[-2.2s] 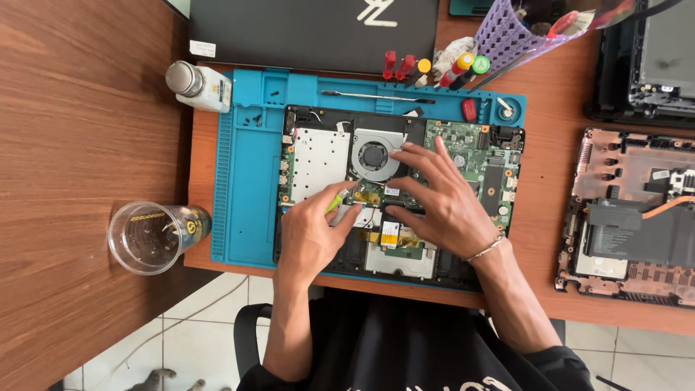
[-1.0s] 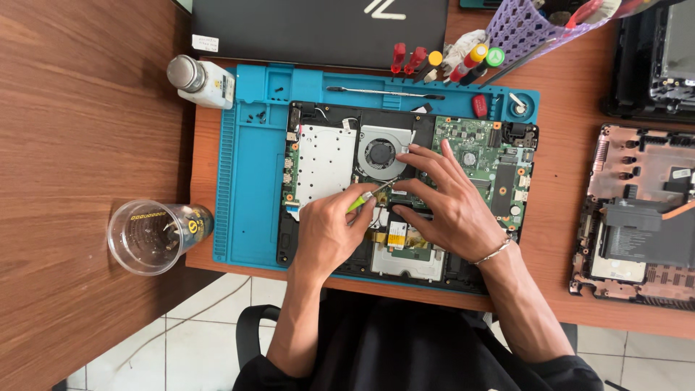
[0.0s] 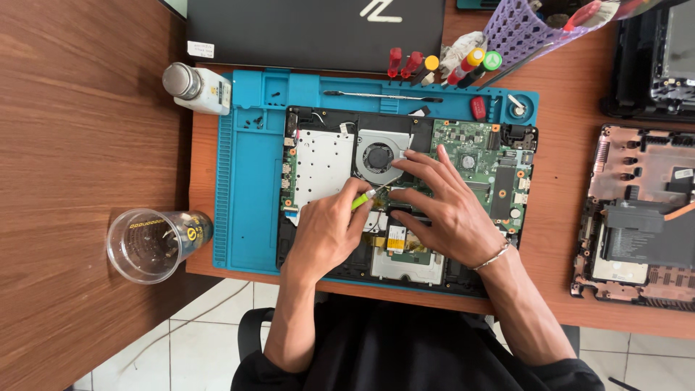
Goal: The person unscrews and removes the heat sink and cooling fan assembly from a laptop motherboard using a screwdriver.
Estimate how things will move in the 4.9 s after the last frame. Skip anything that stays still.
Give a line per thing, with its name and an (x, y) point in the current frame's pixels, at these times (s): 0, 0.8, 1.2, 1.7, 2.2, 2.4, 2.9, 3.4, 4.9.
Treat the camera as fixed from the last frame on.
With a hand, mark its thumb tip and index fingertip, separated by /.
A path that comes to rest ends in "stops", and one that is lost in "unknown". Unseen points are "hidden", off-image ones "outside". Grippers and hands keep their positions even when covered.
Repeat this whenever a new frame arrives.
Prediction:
green-handled screwdriver: (363, 199) (324, 199) (333, 200) (308, 184) (368, 133) (410, 100) (457, 98) hidden hidden
left hand: (370, 203)/(365, 193) (331, 201)/(330, 185) (340, 200)/(334, 182) (321, 178)/(309, 168) (380, 126)/(376, 121) (433, 100)/(425, 84) (496, 78)/(473, 64) (562, 94)/(553, 74) (535, 88)/(589, 45)
right hand: (394, 217)/(393, 198) (392, 220)/(376, 202) (396, 218)/(373, 203) (400, 213)/(385, 198) (432, 195)/(427, 169) (453, 189)/(453, 163) (485, 175)/(486, 152) (513, 177)/(520, 150) (511, 179)/(522, 149)

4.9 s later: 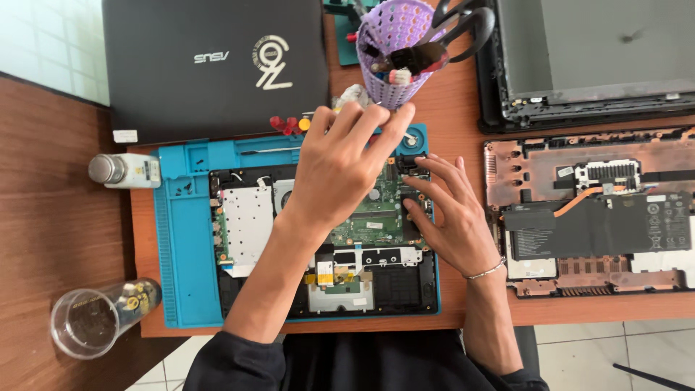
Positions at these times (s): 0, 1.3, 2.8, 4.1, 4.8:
left hand: (383, 136)/(405, 101) (299, 252)/(290, 233) (283, 248)/(280, 243) (288, 254)/(276, 257) (299, 257)/(291, 241)
right hand: (407, 205)/(406, 179) (323, 255)/(312, 235) (323, 250)/(313, 227) (317, 259)/(303, 237) (317, 256)/(305, 237)

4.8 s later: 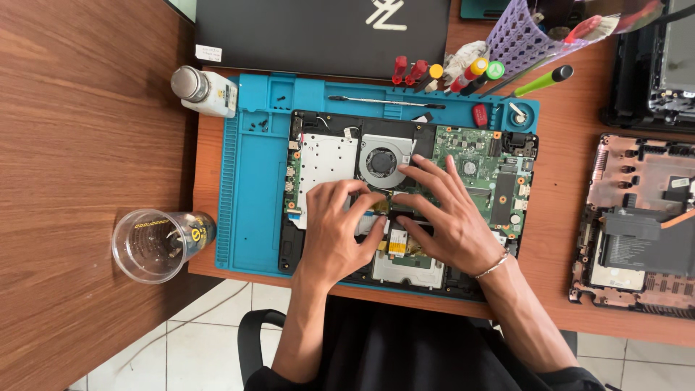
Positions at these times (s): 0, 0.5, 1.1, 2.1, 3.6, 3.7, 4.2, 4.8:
left hand: (382, 218)/(379, 199) (371, 210)/(368, 204) (364, 214)/(372, 204) (364, 213)/(375, 201) (361, 208)/(365, 200) (361, 208)/(365, 197) (365, 209)/(373, 194) (372, 214)/(376, 192)
right hand: (400, 221)/(395, 199) (399, 222)/(388, 200) (403, 220)/(386, 204) (400, 221)/(384, 195) (403, 231)/(378, 208) (402, 229)/(380, 208) (402, 229)/(385, 212) (403, 233)/(377, 213)

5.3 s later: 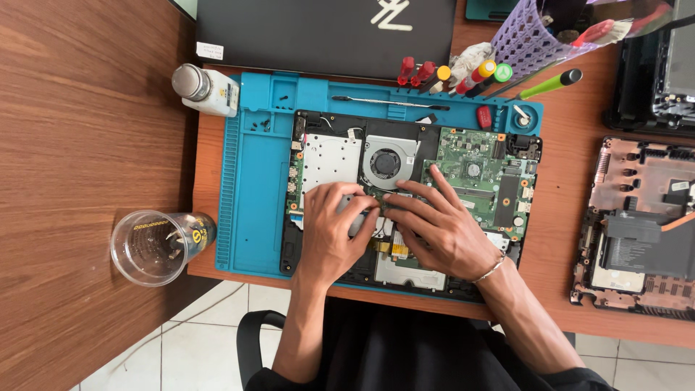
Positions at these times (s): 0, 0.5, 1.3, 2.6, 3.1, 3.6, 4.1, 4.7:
right hand: (401, 226)/(387, 211) (395, 224)/(387, 205) (389, 212)/(393, 207) (393, 215)/(398, 214) (384, 214)/(390, 206) stops

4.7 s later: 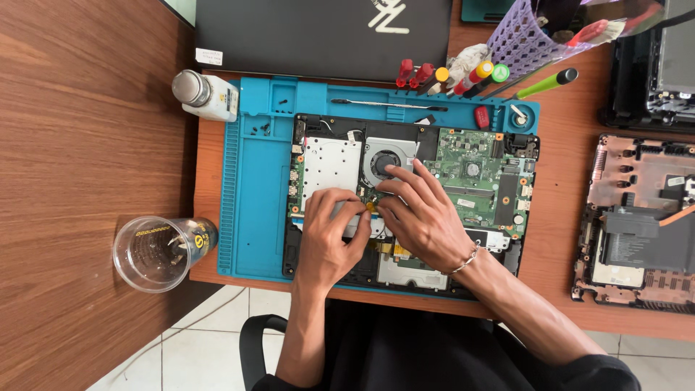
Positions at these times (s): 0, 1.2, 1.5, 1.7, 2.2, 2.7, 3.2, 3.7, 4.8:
right hand: (383, 213)/(383, 206) (384, 214)/(385, 207) (394, 218)/(385, 196) (397, 221)/(381, 196) (398, 221)/(382, 190) (399, 220)/(380, 189) stops

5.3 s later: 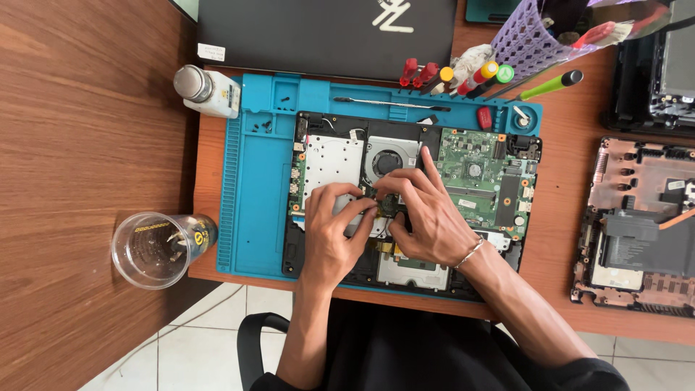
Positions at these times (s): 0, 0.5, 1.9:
right hand: (403, 219)/(379, 183) (402, 218)/(380, 183) (394, 220)/(395, 215)

